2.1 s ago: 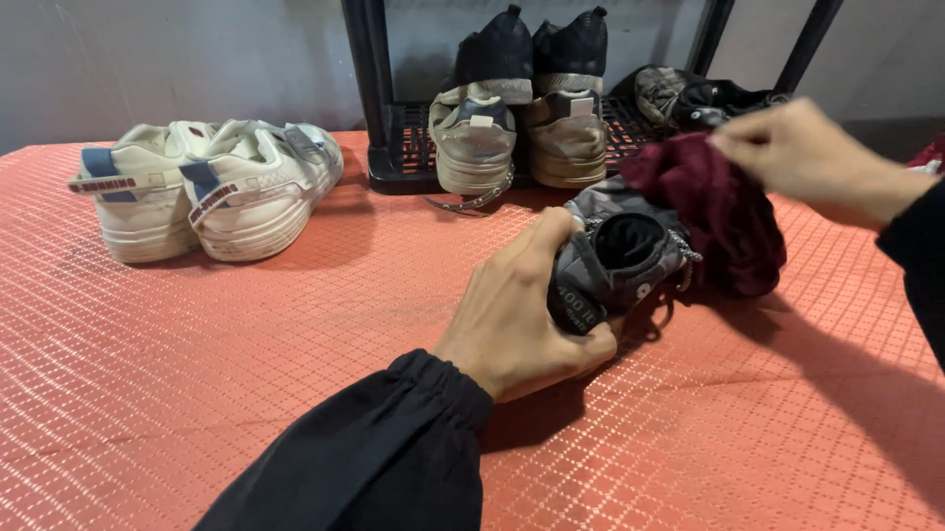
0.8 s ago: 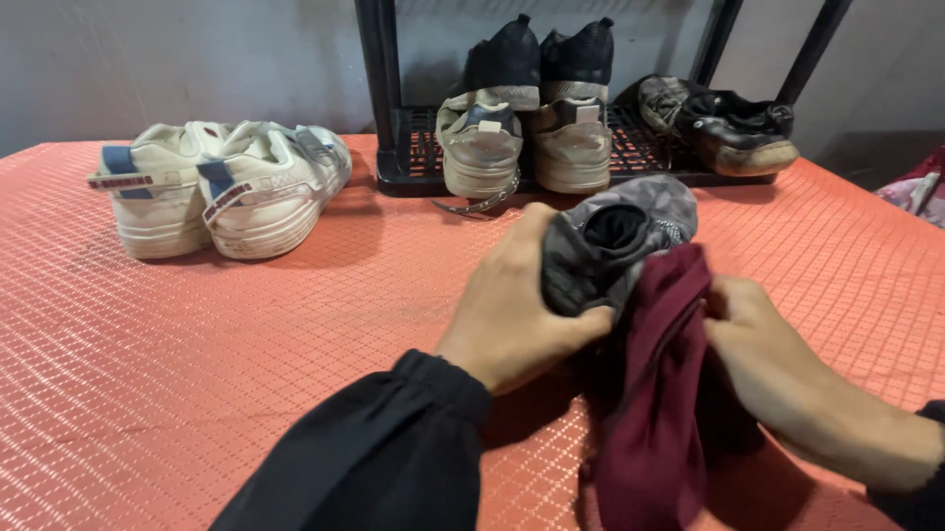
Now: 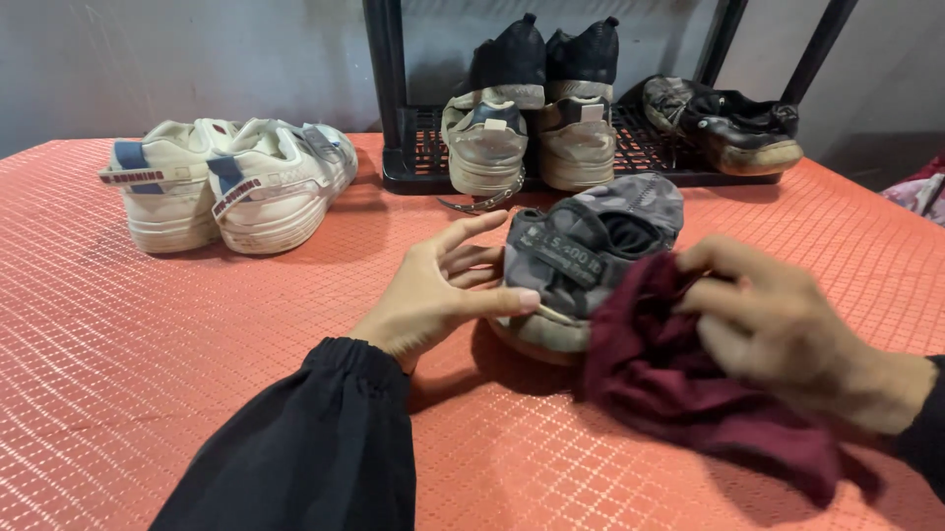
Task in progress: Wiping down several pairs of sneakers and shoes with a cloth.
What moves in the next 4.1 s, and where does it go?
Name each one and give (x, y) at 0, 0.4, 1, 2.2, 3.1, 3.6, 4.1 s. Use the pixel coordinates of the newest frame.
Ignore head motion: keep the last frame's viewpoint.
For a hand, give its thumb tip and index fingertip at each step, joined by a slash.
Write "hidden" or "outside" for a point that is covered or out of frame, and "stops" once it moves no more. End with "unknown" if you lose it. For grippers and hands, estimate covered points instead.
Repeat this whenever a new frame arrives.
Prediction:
maroon cloth: (687, 376) (788, 389) (733, 322) (610, 382) (821, 298) stops
gray camouflage sneaker: (588, 265) (623, 303) (525, 250) (580, 220) (582, 243) (542, 238) (438, 224)
left hand: (521, 300)/(510, 214) (579, 342)/(577, 272) (616, 302)/(613, 265) (493, 262)/(477, 247) (464, 246)/(439, 245) (439, 246)/(417, 236) (551, 274)/(420, 179)
right hand: (703, 314)/(691, 305) (713, 280)/(676, 270) (695, 319)/(685, 227) (573, 347)/(555, 291) (739, 247)/(724, 170) (662, 264)/(651, 221) (581, 313)/(533, 273)

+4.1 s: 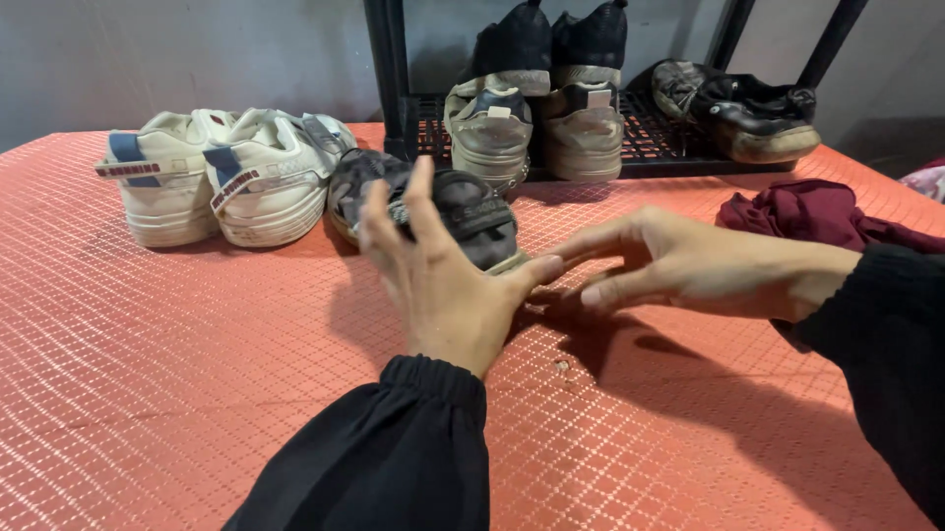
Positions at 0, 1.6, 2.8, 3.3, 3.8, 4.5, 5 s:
maroon cloth: (812, 218) (812, 218) (812, 218) (812, 218) (839, 276) (606, 258) (707, 222)
gray camouflage sneaker: (436, 209) (278, 209) (263, 218) stops
gray camouflage sneaker: (737, 114) (737, 114) (643, 238) (597, 244) (614, 253) (541, 284) (594, 256)
left hand: (553, 261)/(418, 164) (284, 219)/(206, 171) (496, 278)/(478, 256) (594, 304)/(545, 222) (609, 335)/(563, 271) (548, 291)/(525, 257) (595, 308)/(535, 224)
right hand: (584, 302)/(535, 260) (876, 189)/(834, 165) (673, 268)/(656, 228) (643, 248)/(634, 246) (748, 215)/(757, 196) (667, 228)/(628, 182) (724, 214)/(697, 186)

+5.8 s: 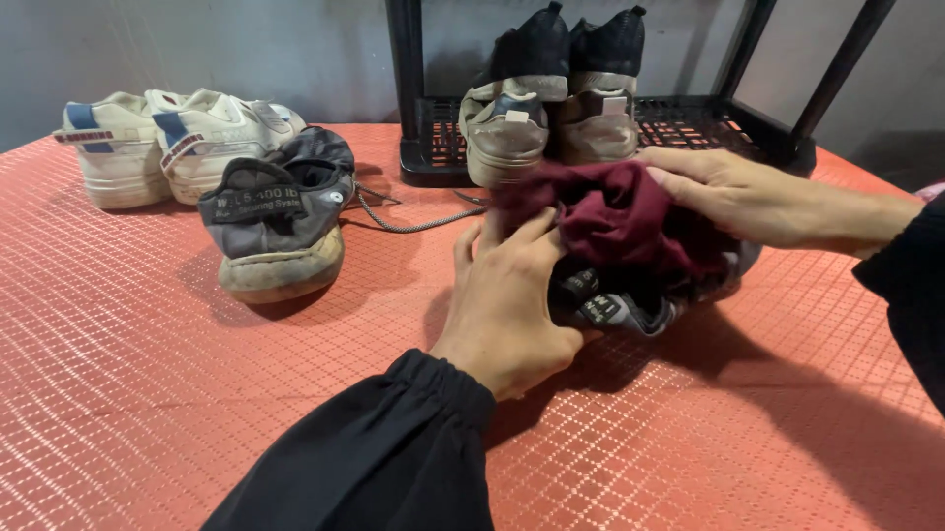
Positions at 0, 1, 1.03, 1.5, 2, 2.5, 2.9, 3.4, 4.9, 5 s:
maroon cloth: (628, 221) (567, 221) (570, 214) (736, 252) (760, 230) (769, 221) (753, 225) (757, 225) (716, 210) (716, 210)
gray camouflage sneaker: (628, 298) (683, 206) (687, 209) (585, 247) (483, 205) (265, 130) (282, 141) (292, 146) (305, 110) (305, 110)
left hand: (580, 334)/(595, 228) (540, 251)/(522, 209) (539, 251)/(521, 209) (565, 301)/(533, 213) (461, 301)/(418, 207) (333, 223)/(247, 168) (310, 177)/(221, 147) (346, 265)/(252, 155) (510, 237)/(500, 221) (513, 239)/(502, 224)
right hand: (655, 170)/(627, 173) (597, 333)/(556, 259) (586, 349)/(544, 270) (756, 282)/(727, 252) (798, 235)/(805, 229) (804, 226)/(800, 206) (789, 230)/(785, 210) (797, 231)/(791, 209) (633, 81)/(611, 17) (625, 82)/(603, 31)

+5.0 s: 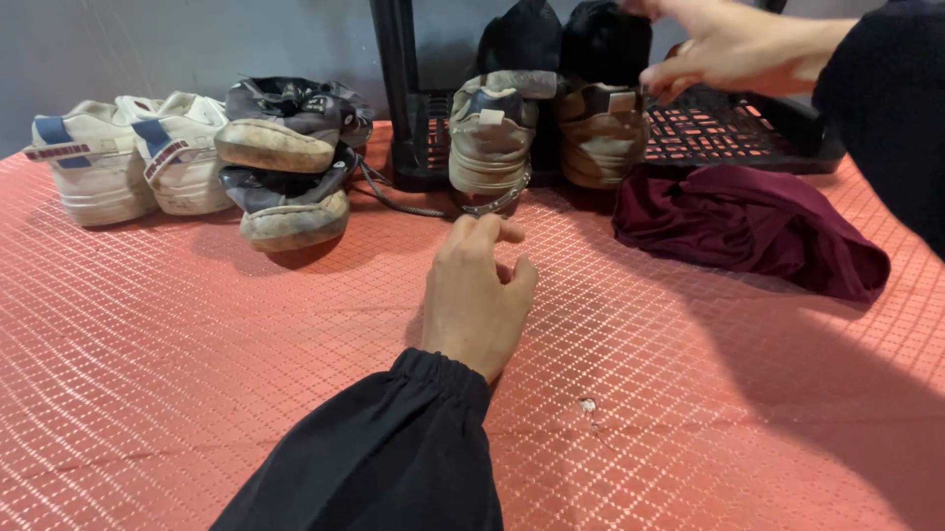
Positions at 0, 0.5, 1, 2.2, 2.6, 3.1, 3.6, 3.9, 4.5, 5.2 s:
maroon cloth: (753, 226) (753, 226) (753, 226) (782, 273) (835, 293) (725, 393) (706, 327) (755, 306) (747, 309) (841, 250)
black velcro shoe: (605, 41) (674, 72) (646, 270) (680, 313) (690, 320) (581, 314) (469, 339) (122, 357) (41, 297) (41, 297)
left hand: (524, 259)/(512, 241) (548, 271)/(529, 240) (635, 336)/(586, 201) (623, 332)/(617, 260) (617, 326)/(606, 251) (614, 351)/(574, 228) (431, 395)/(426, 270) (145, 416)/(73, 296) (187, 312)/(76, 243) (479, 293)/(473, 257)
right hand: (645, 80)/(620, 24) (700, 31)/(702, 33) (653, 282)/(629, 272) (719, 205)/(673, 192) (756, 233)/(744, 209) (653, 348)/(615, 291) (737, 321)/(694, 276) (754, 274)/(749, 245) (756, 257)/(746, 234) (588, 86)/outside

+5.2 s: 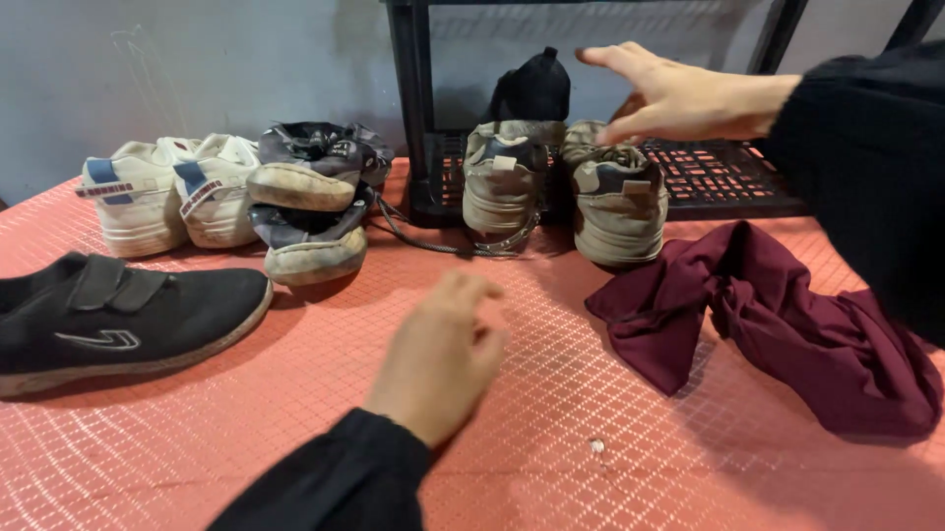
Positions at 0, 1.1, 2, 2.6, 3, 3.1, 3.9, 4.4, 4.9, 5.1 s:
maroon cloth: (768, 317) (768, 317) (636, 370) (594, 322) (718, 318) (755, 302) (726, 339) (730, 341) (713, 269) (691, 282)
black velcro shoe: (530, 91) (562, 269) (526, 330) (511, 335) (559, 343) (564, 347) (341, 363) (219, 329) (163, 306) (110, 340)
left hand: (493, 328)/(488, 293) (580, 361)/(541, 224) (521, 371)/(514, 266) (580, 386)/(550, 267) (517, 388)/(517, 280) (523, 399)/(524, 285) (281, 420)/(298, 301) unknown
right hand: (600, 139)/(580, 59) (591, 345)/(582, 306) (638, 311)/(603, 284) (623, 401)/(571, 352) (749, 331)/(724, 288) (764, 288)/(743, 249) (734, 351)/(682, 290) (709, 329)/(691, 289) (677, 240)/(648, 177) (648, 231)/(642, 202)

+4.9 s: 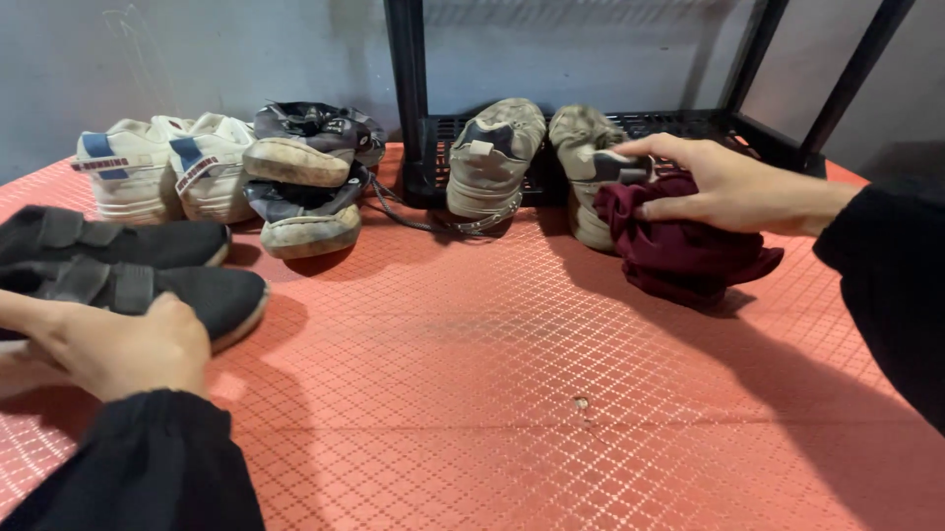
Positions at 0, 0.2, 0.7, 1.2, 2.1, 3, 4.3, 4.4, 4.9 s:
maroon cloth: (679, 239) (660, 250) (682, 320) (625, 262) (691, 260) (705, 261) (667, 281) (677, 285) (694, 284)
black velcro shoe: (133, 298) (83, 327) stops
beige lace-up sneaker: (596, 170) (581, 167) (527, 292) (525, 305) (548, 321) (658, 348) (465, 299) (470, 298) (331, 313)
left hand: (81, 262)/(36, 186) (229, 246)/(187, 170) (563, 359)/(488, 221) (542, 336)/(485, 239) (547, 342)/(532, 254) (610, 377)/(623, 316) (520, 312)/(516, 245) (508, 310)/(516, 249) (372, 339)/(361, 267)
right hand: (646, 215)/(616, 155) (618, 207)/(612, 179) (653, 253)/(601, 228) (633, 260)/(602, 225) (668, 231)/(672, 227) (669, 238)/(638, 251) (641, 271)/(632, 243) (652, 266)/(634, 236) (647, 252)/(640, 235)

